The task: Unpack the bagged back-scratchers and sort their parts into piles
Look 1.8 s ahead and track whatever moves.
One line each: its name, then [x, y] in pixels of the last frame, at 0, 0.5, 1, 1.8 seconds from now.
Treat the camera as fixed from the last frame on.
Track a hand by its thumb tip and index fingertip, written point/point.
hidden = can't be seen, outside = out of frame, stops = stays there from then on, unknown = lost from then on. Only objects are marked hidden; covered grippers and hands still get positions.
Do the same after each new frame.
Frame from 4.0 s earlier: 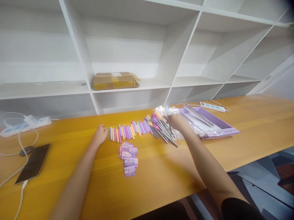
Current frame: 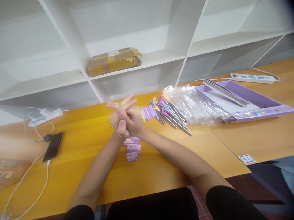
right hand: [114, 110]/[106, 117] [119, 104]/[107, 107] [132, 96]/[108, 89] [131, 105]/[121, 111]

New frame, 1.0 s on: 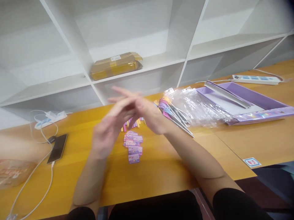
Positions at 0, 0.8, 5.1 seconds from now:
left hand: [117, 115]/[141, 100] [152, 152]/[168, 150] [124, 125]/[145, 132]
right hand: [133, 100]/[111, 94] [133, 108]/[123, 114] unknown

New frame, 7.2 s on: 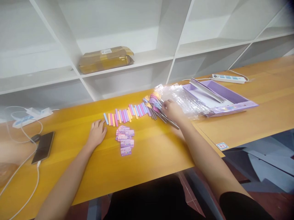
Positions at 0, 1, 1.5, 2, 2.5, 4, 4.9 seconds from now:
telescopic metal back-scratcher with blue claw: [161, 109] [169, 100] [146, 115] [138, 122] [137, 121] [135, 124] [134, 131]
light blue handle sleeve: [106, 119] [102, 122] [114, 127] [114, 127] [114, 127] [113, 128] [119, 132]
left hand: [105, 127]/[105, 122] [100, 126]/[100, 122] [110, 131]/[114, 127] [114, 135]/[118, 130] [115, 133]/[118, 130] [113, 134]/[116, 131] [121, 139]/[124, 135]
right hand: [163, 107]/[162, 108] [169, 97]/[170, 100] [151, 111]/[154, 112] [145, 119]/[149, 119] [145, 118]/[148, 119] [143, 118]/[145, 122] [140, 127]/[141, 130]

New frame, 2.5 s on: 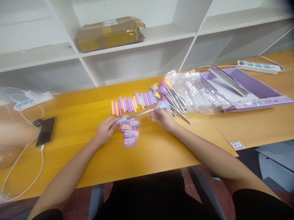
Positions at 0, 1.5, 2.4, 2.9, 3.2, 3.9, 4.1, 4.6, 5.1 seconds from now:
telescopic metal back-scratcher with blue claw: [146, 112] [143, 115] [142, 124] [141, 125] [140, 124] [133, 108] [126, 84] [127, 79] [124, 70]
light blue handle sleeve: [121, 120] [119, 122] [127, 127] [128, 129] [127, 127] [114, 109] [86, 84] hidden hidden
left hand: [118, 124]/[122, 120] [116, 124]/[119, 121] [124, 130]/[128, 126] [126, 131]/[129, 127] [124, 130]/[128, 126] [116, 115]/[117, 112] [108, 97]/[108, 93] [105, 94]/[108, 88] [87, 87]/[89, 83]
right hand: [154, 109]/[156, 110] [151, 108]/[152, 113] [147, 118]/[148, 122] [145, 121]/[146, 125] [144, 120]/[146, 124] [140, 110]/[138, 108] [135, 88]/[133, 91] [139, 79]/[136, 83] [154, 68]/[152, 74]

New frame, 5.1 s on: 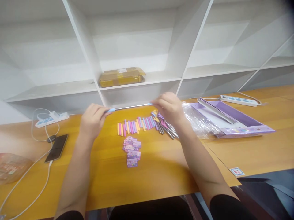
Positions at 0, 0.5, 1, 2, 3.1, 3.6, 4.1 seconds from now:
telescopic metal back-scratcher with blue claw: [136, 106] [143, 99] [141, 99] [138, 109] [135, 111] [136, 113] [137, 108]
light blue handle sleeve: [110, 111] [77, 110] [83, 108] [123, 115] [123, 114] [124, 114] [118, 112]
left hand: [109, 112]/[110, 110] [81, 109]/[79, 109] [84, 108]/[83, 107] [120, 115]/[121, 114] [121, 115]/[122, 114] [121, 116]/[125, 113] [118, 113]/[118, 114]
right hand: [153, 103]/[152, 106] [194, 89]/[195, 92] [190, 91]/[190, 92] [151, 104]/[150, 108] [141, 109]/[140, 111] [140, 111]/[141, 114] [149, 105]/[149, 109]

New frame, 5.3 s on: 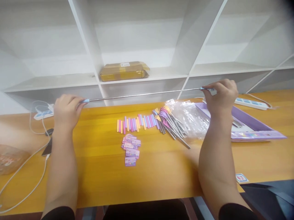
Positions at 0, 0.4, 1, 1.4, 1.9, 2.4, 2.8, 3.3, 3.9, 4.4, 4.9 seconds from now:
telescopic metal back-scratcher with blue claw: [148, 94] [148, 94] [142, 94] [142, 97] [134, 109] [133, 111] [134, 113] [137, 113] [133, 96] [147, 91] [144, 89]
light blue handle sleeve: [85, 101] [83, 101] [77, 101] [98, 104] [114, 111] [117, 114] [124, 116] [125, 117] [83, 101] [78, 100] [74, 97]
left hand: [88, 102]/[85, 101] [85, 101]/[82, 101] [79, 101]/[76, 102] [98, 104]/[96, 105] [113, 109]/[112, 113] [116, 114]/[118, 117] [122, 116]/[124, 118] [126, 118]/[125, 118] [87, 104]/[87, 103] [81, 100]/[78, 99] [77, 98]/[76, 95]
right hand: [202, 89]/[204, 89] [200, 89]/[202, 89] [197, 88]/[196, 89] [178, 91]/[178, 95] [148, 106]/[147, 110] [145, 109]/[144, 114] [143, 110]/[142, 116] [144, 109]/[142, 113] [176, 89]/[179, 95] [201, 87]/[206, 85] [217, 83]/[214, 77]

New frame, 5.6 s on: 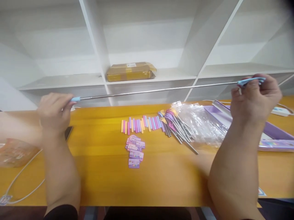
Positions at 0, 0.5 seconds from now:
telescopic metal back-scratcher with blue claw: [170, 89] [154, 96]
light blue handle sleeve: [75, 99] [109, 104]
left hand: [76, 99]/[75, 98] [110, 107]/[109, 105]
right hand: [247, 81]/[253, 79] [185, 93]/[188, 90]

